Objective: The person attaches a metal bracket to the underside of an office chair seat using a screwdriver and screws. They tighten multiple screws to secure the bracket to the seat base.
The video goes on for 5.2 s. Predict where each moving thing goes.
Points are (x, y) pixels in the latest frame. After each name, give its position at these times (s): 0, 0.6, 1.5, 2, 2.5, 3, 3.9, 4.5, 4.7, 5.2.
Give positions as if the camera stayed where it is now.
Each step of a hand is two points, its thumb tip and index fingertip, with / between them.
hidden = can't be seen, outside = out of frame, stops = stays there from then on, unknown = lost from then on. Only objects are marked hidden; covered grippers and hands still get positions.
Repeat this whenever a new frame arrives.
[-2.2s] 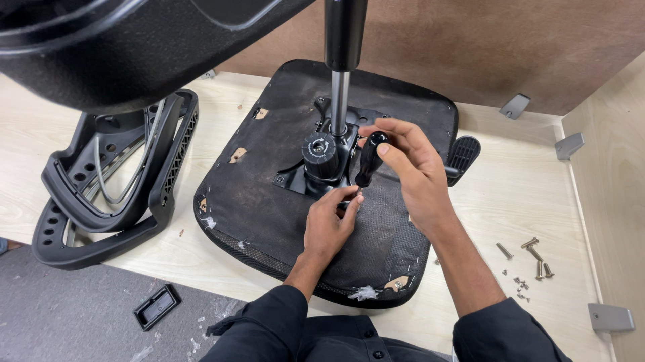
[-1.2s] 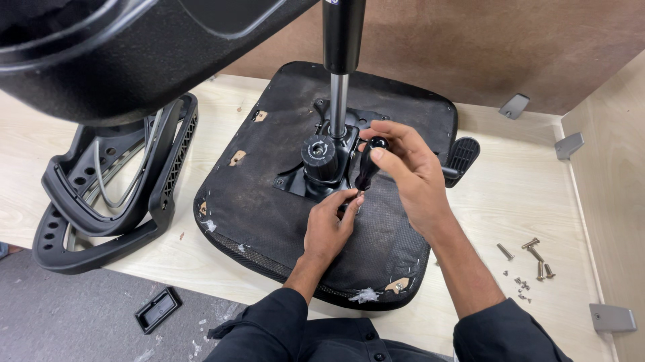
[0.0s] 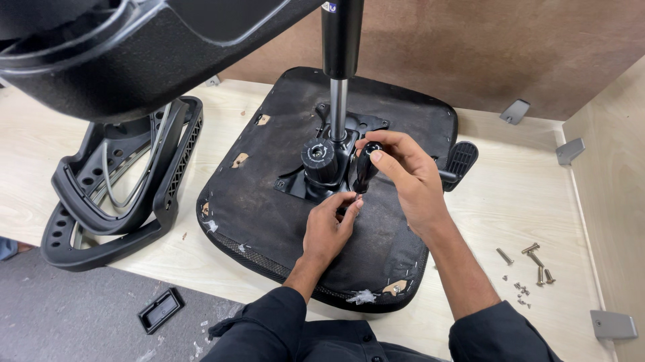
black-handled screwdriver: (366, 168) (366, 167) (370, 166) (371, 164) (368, 164) (369, 166) (429, 170) (480, 252) (521, 276) (565, 277)
left hand: (360, 202)/(358, 195) (372, 213)/(354, 191) (358, 208)/(357, 197) (360, 213)/(356, 197) (363, 214)/(355, 194) (363, 215)/(354, 194) (367, 210)/(358, 193) (465, 250)/(462, 236) (499, 264)/(500, 251) (540, 264)/(543, 249)
right hand: (377, 156)/(367, 138) (375, 154)/(372, 134) (376, 151)/(376, 130) (388, 147)/(380, 130) (382, 151)/(375, 133) (378, 152)/(374, 132) (447, 141)/(447, 136) (462, 243)/(462, 235) (509, 270)/(513, 263) (561, 280)/(568, 268)

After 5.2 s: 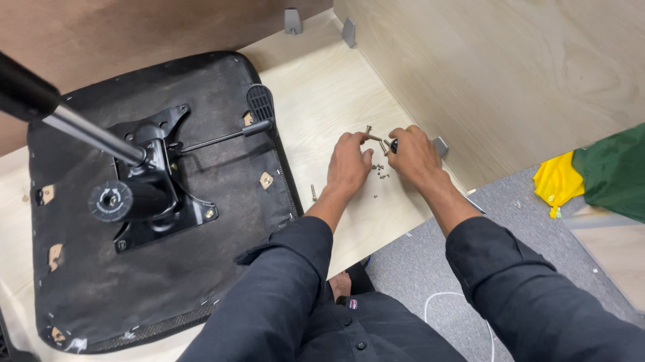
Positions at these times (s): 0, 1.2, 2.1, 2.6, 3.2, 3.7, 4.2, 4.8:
black-handled screwdriver: (394, 146) (294, 179) (175, 242) (135, 253) (144, 232) (147, 231) (149, 226) (22, 246)
silver screw: (383, 148) (280, 179) (155, 240) (125, 245) (134, 236) (145, 231) (145, 234) (146, 237)
left hand: (370, 151)/(366, 137) (277, 185)/(280, 172) (151, 247)/(138, 236) (113, 252)/(108, 237) (122, 243)/(113, 228) (121, 235)/(129, 232) (121, 245)/(124, 231) (130, 246)/(126, 237)
right hand: (392, 151)/(392, 137) (285, 184)/(291, 180) (160, 254)/(171, 238) (122, 264)/(132, 242) (130, 239)/(140, 232) (132, 237)/(142, 231) (134, 234)/(146, 230) outside/(2, 213)

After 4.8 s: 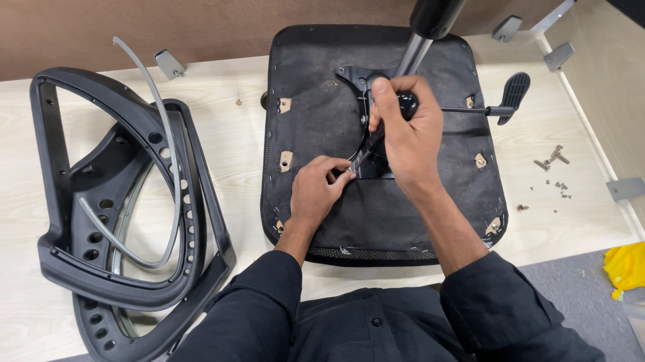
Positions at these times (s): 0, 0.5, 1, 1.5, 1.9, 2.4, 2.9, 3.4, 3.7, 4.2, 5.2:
black-handled screwdriver: (381, 133) (376, 128) (369, 125) (367, 126) (366, 127) (373, 129) (374, 130) (373, 130) (379, 128) (379, 130) (369, 132)
right hand: (378, 83)/(379, 96) (372, 90)/(371, 100) (373, 105)/(370, 95) (363, 97)/(375, 93) (379, 100)/(364, 92) (383, 103)/(376, 93) (384, 97)/(382, 92) (373, 100)/(382, 98) (399, 100)/(385, 94) (395, 94)/(386, 94) (379, 102)/(375, 97)

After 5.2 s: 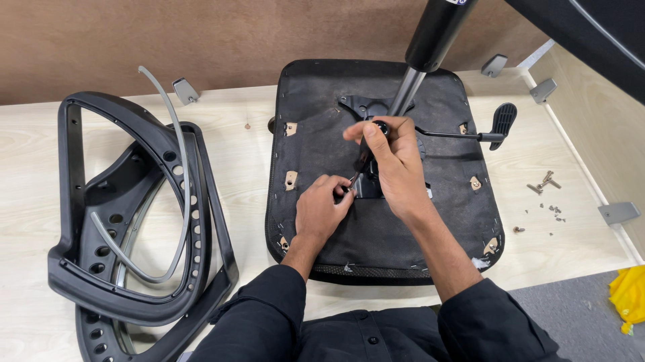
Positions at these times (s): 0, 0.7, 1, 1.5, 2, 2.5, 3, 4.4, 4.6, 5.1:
right hand: (375, 127)/(372, 123) (376, 126)/(363, 119) (368, 133)/(358, 128) (372, 132)/(367, 128) (367, 136)/(355, 133) (370, 133)/(355, 130) (375, 128)/(358, 128) (369, 129)/(365, 129) (381, 126)/(358, 124) (379, 125)/(368, 122)

